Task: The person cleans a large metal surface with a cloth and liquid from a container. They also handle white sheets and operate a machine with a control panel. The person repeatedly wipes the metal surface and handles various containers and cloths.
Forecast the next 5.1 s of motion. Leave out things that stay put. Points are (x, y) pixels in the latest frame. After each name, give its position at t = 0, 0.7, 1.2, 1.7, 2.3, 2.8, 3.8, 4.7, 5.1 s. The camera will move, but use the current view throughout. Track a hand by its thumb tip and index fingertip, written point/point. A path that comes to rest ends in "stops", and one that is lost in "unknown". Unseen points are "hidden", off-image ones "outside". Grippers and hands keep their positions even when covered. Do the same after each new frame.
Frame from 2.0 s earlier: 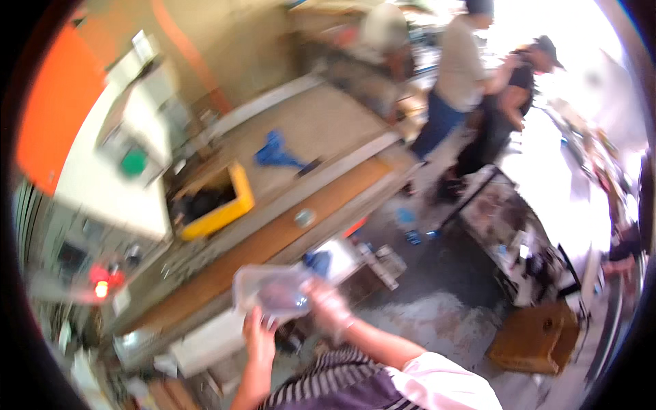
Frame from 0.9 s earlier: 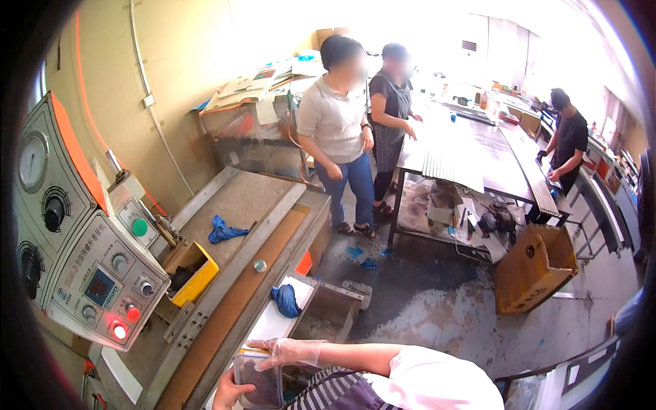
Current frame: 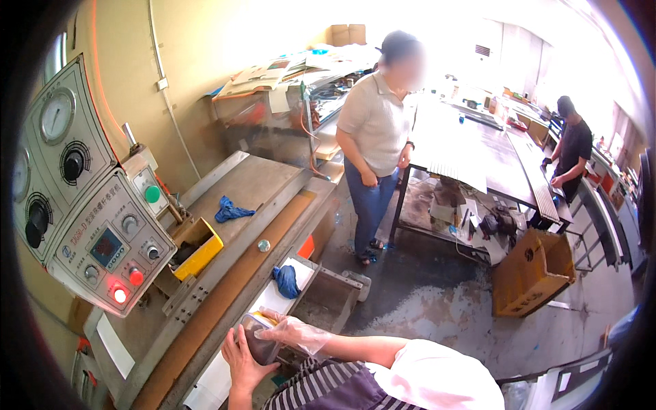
clear plastic box with lid: (262, 337) (274, 332) (296, 285) (325, 236) (326, 213) (267, 185) (235, 217) stops
left hand: (274, 367)/(238, 326) (288, 356)/(246, 324) (252, 345)/(255, 340) (243, 232)/(239, 221) (234, 219)/(233, 212) (244, 229)/(238, 226) (252, 255)/(243, 250) (274, 294)/(266, 285) (270, 254)/(259, 238)
right hand: (263, 334)/(260, 325) (283, 324)/(286, 308) (313, 277)/(318, 264) (343, 228)/(349, 221) (342, 202)/(344, 200) (283, 175)/(285, 172) (242, 197)/(245, 202) (266, 224)/(264, 216) (323, 276)/(319, 271)

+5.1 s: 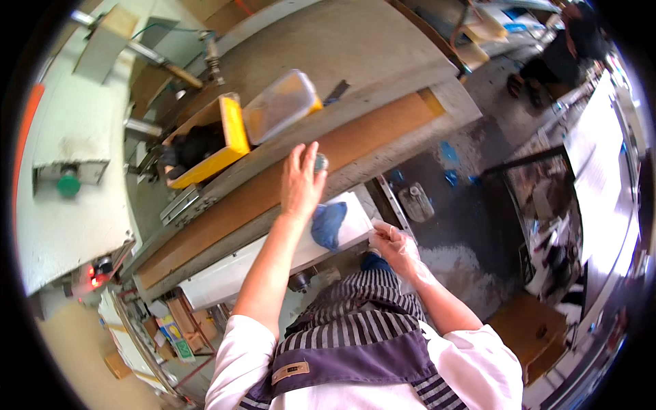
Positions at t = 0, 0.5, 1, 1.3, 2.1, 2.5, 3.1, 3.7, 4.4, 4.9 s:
small round metal cap: (320, 163) (314, 157) (296, 167) (282, 174) (302, 169) (306, 162) (338, 170) (410, 235) hidden hidden
rectangular metal solvent can: (415, 202) (415, 202) (415, 202) (418, 199) (453, 222) (439, 240) (420, 244) stops
left hand: (322, 174)/(314, 145) (315, 161)/(314, 142) (296, 173)/(290, 154) (284, 182)/(272, 161) (300, 175)/(297, 156) (306, 169)/(304, 150) (341, 182)/(340, 161) (412, 244)/(408, 223) (397, 241)/(412, 241) (400, 236)/(405, 225)
right hand: (376, 240)/(377, 225) (439, 263)/(433, 255) (422, 223)/(429, 219) (415, 211)/(419, 202) (450, 240)/(453, 239) (441, 260)/(444, 256) (419, 264)/(424, 259) (416, 261)/(423, 259) (414, 259)/(419, 255) (416, 258)/(419, 252)

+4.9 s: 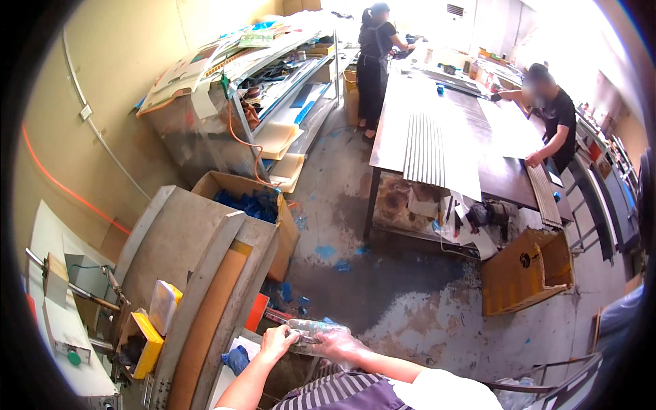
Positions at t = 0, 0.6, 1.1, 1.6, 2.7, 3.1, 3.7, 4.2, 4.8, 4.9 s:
small round metal cap: hidden hidden (291, 334) (292, 334) (293, 335) (296, 334) (293, 335) (293, 332) (317, 309) (324, 301)
rectangular metal solvent can: (313, 337) (310, 337) (310, 336) (310, 337) (313, 338) (314, 337) (313, 337) (312, 335) (325, 320) (329, 310)
left hand: (295, 342)/(293, 333) (298, 349)/(298, 335) (294, 343)/(287, 326) (292, 344)/(290, 331) (299, 345)/(294, 329) (297, 345)/(298, 332) (298, 343)/(290, 329) (294, 342)/(286, 319) (232, 343)/(218, 321) (231, 347)/(216, 323)
right hand: (315, 347)/(319, 341) (313, 345)/(317, 337) (313, 345)/(317, 336) (313, 344)/(316, 338) (313, 345)/(318, 339) (315, 345)/(319, 339) (314, 346)/(317, 339) (315, 343)/(321, 338) (335, 321)/(342, 319) (342, 314)/(348, 309)

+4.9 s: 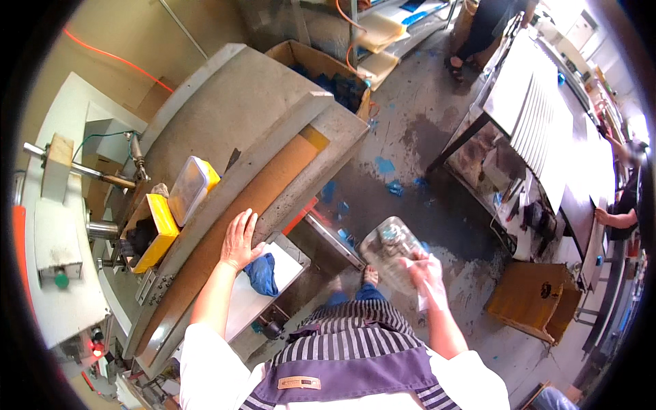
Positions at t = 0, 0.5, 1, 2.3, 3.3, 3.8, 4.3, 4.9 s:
small round metal cap: (390, 236) (374, 225) hidden hidden hidden hidden hidden hidden
rectangular metal solvent can: (395, 253) (387, 227) hidden (344, 221) stops
left hand: (262, 245)/(255, 214) (262, 253)/(253, 224) (255, 268)/(244, 234) (309, 254)/(304, 234) (291, 311)/(296, 309) (286, 289)/(298, 289) (302, 284)/(306, 282) (303, 296)/(299, 289)
right hand: (401, 261)/(407, 256) (386, 238)/(388, 239) (345, 235)/(348, 233) (440, 270)/(391, 247) (358, 324)/(308, 325) (334, 320)/(290, 314) (327, 311)/(312, 305) (322, 291)/(317, 287)

